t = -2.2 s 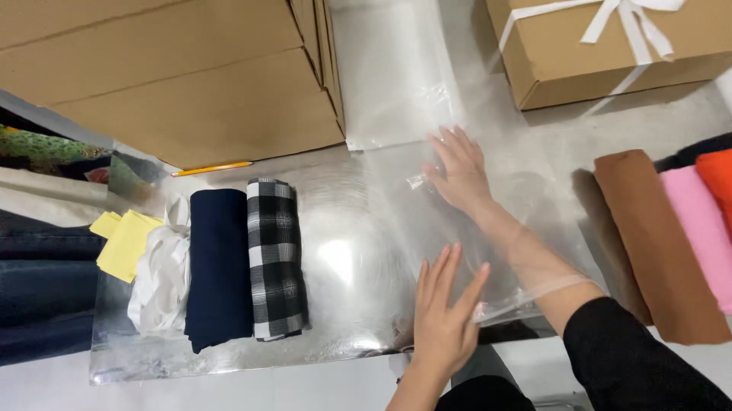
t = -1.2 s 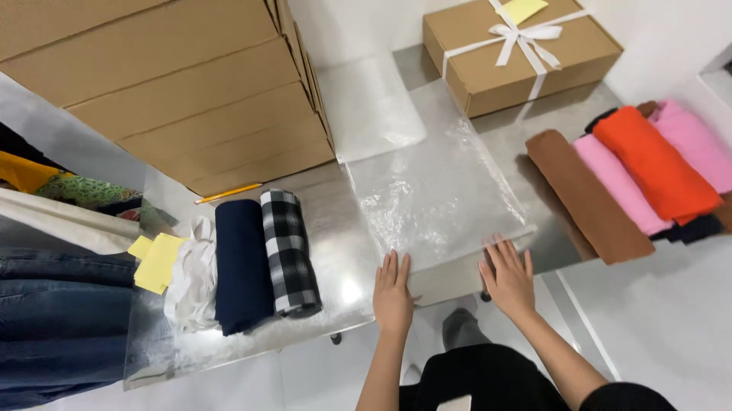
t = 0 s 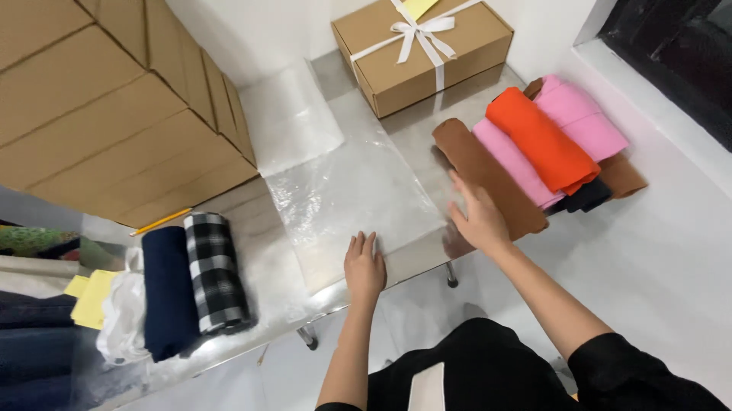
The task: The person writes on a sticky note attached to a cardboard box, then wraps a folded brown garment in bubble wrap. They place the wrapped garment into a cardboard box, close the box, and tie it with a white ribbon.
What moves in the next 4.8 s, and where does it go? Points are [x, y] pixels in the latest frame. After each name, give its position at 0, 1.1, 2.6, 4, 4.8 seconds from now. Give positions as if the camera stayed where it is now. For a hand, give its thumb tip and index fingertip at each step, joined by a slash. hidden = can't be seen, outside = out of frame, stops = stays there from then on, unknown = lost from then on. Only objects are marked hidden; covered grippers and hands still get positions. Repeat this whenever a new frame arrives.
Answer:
clear plastic bag: [349, 200] [349, 200] [349, 200] [321, 217] [336, 214]
rolled brown garment: [489, 177] [440, 191] [346, 213] [406, 267] [357, 217]
left hand: [376, 255]/[373, 235] [430, 162]/[428, 184] [299, 241]/[296, 233] [305, 272]/[305, 238] [301, 295]/[302, 269]
right hand: [451, 207]/[452, 172] [453, 197]/[444, 174] [341, 206]/[343, 210] [395, 288]/[395, 259] [356, 205]/[360, 190]

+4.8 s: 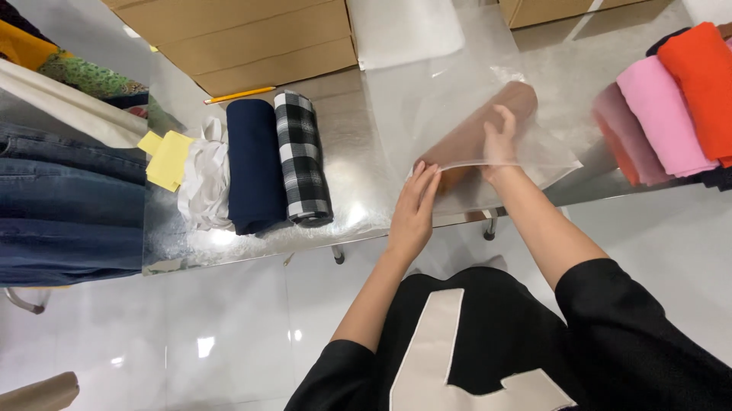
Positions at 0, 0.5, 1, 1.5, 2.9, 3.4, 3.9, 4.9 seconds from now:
clear plastic bag: [457, 126] [462, 131] [466, 140] [472, 153] [447, 151] [447, 150] [439, 159] [428, 159]
rolled brown garment: [477, 135] [469, 134] [475, 143] [478, 156] [436, 120] [428, 111] [408, 84] [408, 73]
left hand: [422, 199]/[441, 170] [409, 205]/[388, 191] [421, 219]/[413, 228] [422, 216]/[401, 201] [398, 214]/[368, 207] [407, 211]/[374, 209] [404, 215]/[380, 214] [369, 188]/[378, 192]
right hand: [489, 119]/[497, 102] [468, 134]/[494, 114] [532, 176]/[575, 153] [466, 199]/[465, 170] [413, 175]/[416, 136] [407, 157]/[408, 127] [394, 131]/[389, 104] [485, 190]/[497, 167]

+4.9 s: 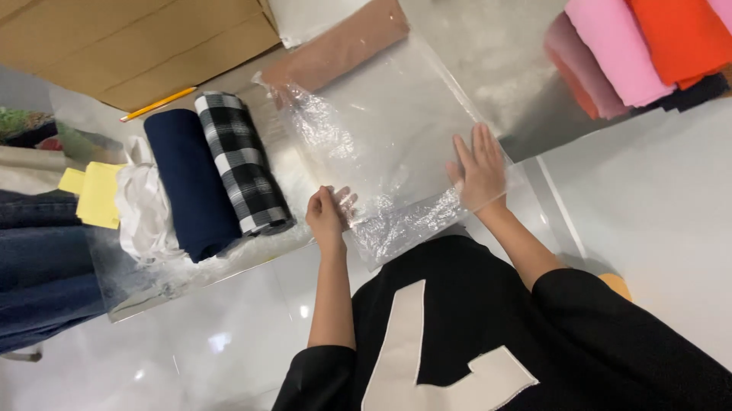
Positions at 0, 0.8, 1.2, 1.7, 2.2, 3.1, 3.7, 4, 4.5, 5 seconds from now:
clear plastic bag: [383, 137] [384, 139] [383, 138] [377, 121] [377, 121] [377, 121] [384, 123] [380, 117] [381, 123] [390, 136]
rolled brown garment: [336, 49] [335, 58] [334, 56] [341, 42] [341, 42] [341, 42] [341, 42] [341, 42] [341, 52] [324, 67]
left hand: [324, 187]/[335, 189] [331, 194]/[336, 192] [322, 201]/[313, 200] [332, 105]/[307, 89] [335, 113]/[309, 91] [333, 109]/[317, 92] [313, 141]/[308, 146] [318, 162]/[318, 167] [327, 185]/[313, 174] [337, 217]/[322, 205]
right hand: [447, 163]/[455, 135] [528, 186]/[506, 189] [482, 113]/[466, 104] [366, 105]/[355, 80] [366, 83]/[360, 58] [396, 83]/[392, 60] [411, 98]/[411, 75] [442, 104]/[447, 81] [473, 126]/[479, 125] [495, 147]/[496, 151]

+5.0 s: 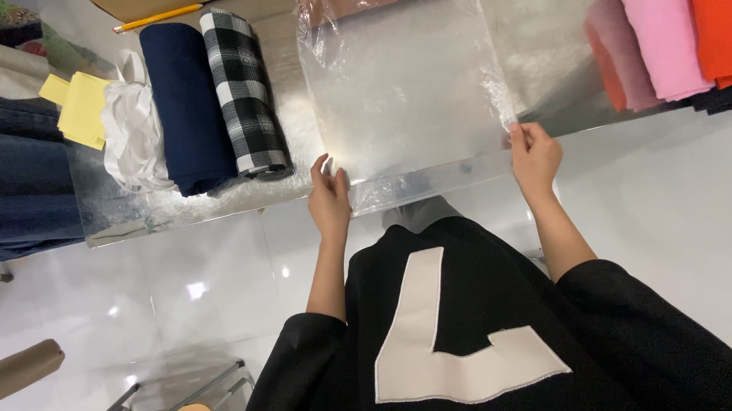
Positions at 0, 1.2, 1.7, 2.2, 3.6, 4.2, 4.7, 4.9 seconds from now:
clear plastic bag: [406, 97] [403, 73] stops
rolled brown garment: [349, 6] outside stops
left hand: [340, 174]/[326, 159] [350, 79]/[335, 56] [352, 57]/[334, 26] [357, 64]/[335, 37] [361, 68]/[333, 45] [360, 72]/[343, 49] [351, 105]/[332, 84] [352, 130]/[329, 108]
right hand: [514, 125]/[514, 130] [422, 63]/[425, 38] [388, 29]/[387, 9] [356, 61]/[353, 35] [459, 32]/[460, 8] [376, 87]/[372, 60] [453, 77]/[461, 47] [396, 126]/[403, 92]

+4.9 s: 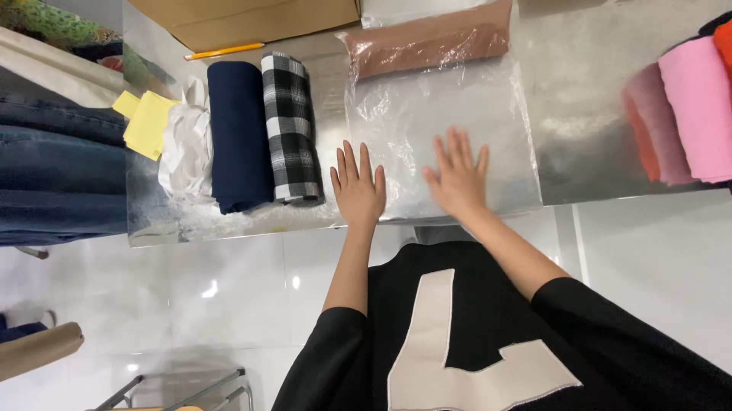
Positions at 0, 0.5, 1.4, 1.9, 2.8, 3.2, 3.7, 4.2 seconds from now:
clear plastic bag: [440, 116] [440, 116] [439, 131] [447, 157] [435, 162] [443, 151] [440, 140] [439, 129]
rolled brown garment: [428, 41] [428, 41] [428, 57] hidden hidden hidden hidden [426, 50]
left hand: [382, 168]/[363, 145] [381, 172]/[360, 153] [381, 239]/[378, 244] [390, 258]/[389, 267] [438, 249]/[443, 244] [377, 264]/[378, 260] [355, 231]/[349, 222] [353, 147]/[349, 145]
right hand: [425, 169]/[435, 139] [479, 191]/[499, 167] [528, 196]/[536, 203] [544, 226]/[544, 227] [532, 247]/[532, 246] [535, 241]/[538, 241] [538, 173]/[543, 163] [514, 127]/[527, 110]

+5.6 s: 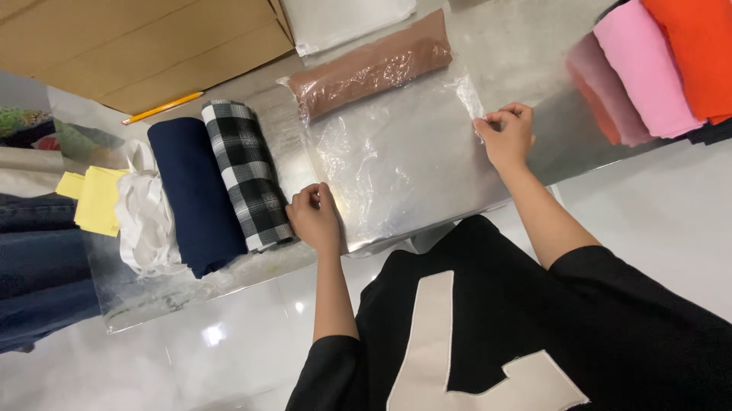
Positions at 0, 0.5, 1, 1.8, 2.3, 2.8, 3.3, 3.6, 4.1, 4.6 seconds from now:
clear plastic bag: [395, 137] [402, 143] [398, 144] [353, 20] [375, 39] [399, 134] [400, 169] [395, 172] [396, 174] [390, 183]
rolled brown garment: [371, 69] [371, 69] [370, 66] [354, 25] [365, 38] [385, 96] [397, 129] [393, 132] [397, 138] [397, 144]
left hand: [325, 187]/[322, 192] [323, 184]/[321, 186] [312, 169]/[311, 171] [221, 4]/[227, 20] [256, 79]/[260, 96] [327, 197]/[325, 214] [298, 206]/[305, 213] [306, 214]/[289, 216] [345, 210]/[342, 215] [350, 206]/[330, 215]
right hand: [473, 122]/[485, 122] [481, 123]/[489, 121] [486, 105]/[489, 110] outside [507, 7]/[518, 12] [490, 137]/[494, 141] [486, 227]/[494, 227] [429, 133]/[437, 102] [406, 167]/[411, 120] [405, 170]/[411, 128]

